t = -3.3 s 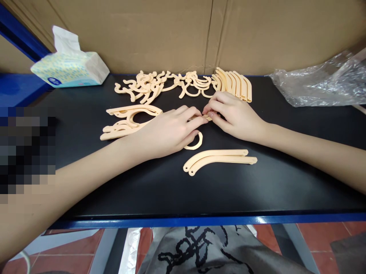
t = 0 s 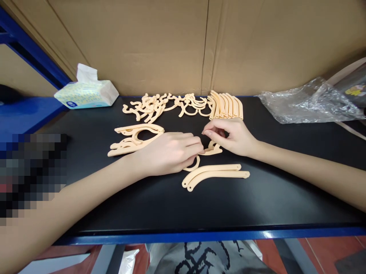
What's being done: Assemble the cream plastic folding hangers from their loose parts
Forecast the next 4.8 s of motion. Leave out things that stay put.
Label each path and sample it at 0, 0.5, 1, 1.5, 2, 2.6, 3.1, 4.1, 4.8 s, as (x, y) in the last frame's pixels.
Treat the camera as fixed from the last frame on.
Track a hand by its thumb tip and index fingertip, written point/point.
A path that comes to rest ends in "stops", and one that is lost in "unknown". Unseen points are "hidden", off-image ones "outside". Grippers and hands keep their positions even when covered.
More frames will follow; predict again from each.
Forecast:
cream plastic hanger hook: (194, 166) (194, 170) (185, 169) (180, 176) (180, 178) (190, 173) (206, 148) stops
cream curved link with small hook: (213, 151) (214, 157) (208, 159) (208, 144) (210, 146) (210, 146) (210, 146) (210, 146) hidden
cream curved link with small hook: (212, 144) (212, 144) (209, 153) (210, 150) (219, 150) stops
left hand: (197, 153)/(199, 153) (199, 158)/(202, 160) (186, 140)/(187, 147) (181, 142)/(174, 152) (180, 180)/(187, 174) (178, 173)/(180, 176) (195, 163)/(198, 167) (198, 148)/(193, 144) (201, 147)/(196, 137)
right hand: (206, 132)/(207, 137) (208, 122)/(208, 129) (204, 142)/(208, 146) (204, 132)/(209, 136) (207, 123)/(210, 133) (206, 126)/(209, 136) (206, 131)/(206, 137) (208, 136)/(202, 135) (206, 162)/(202, 142)

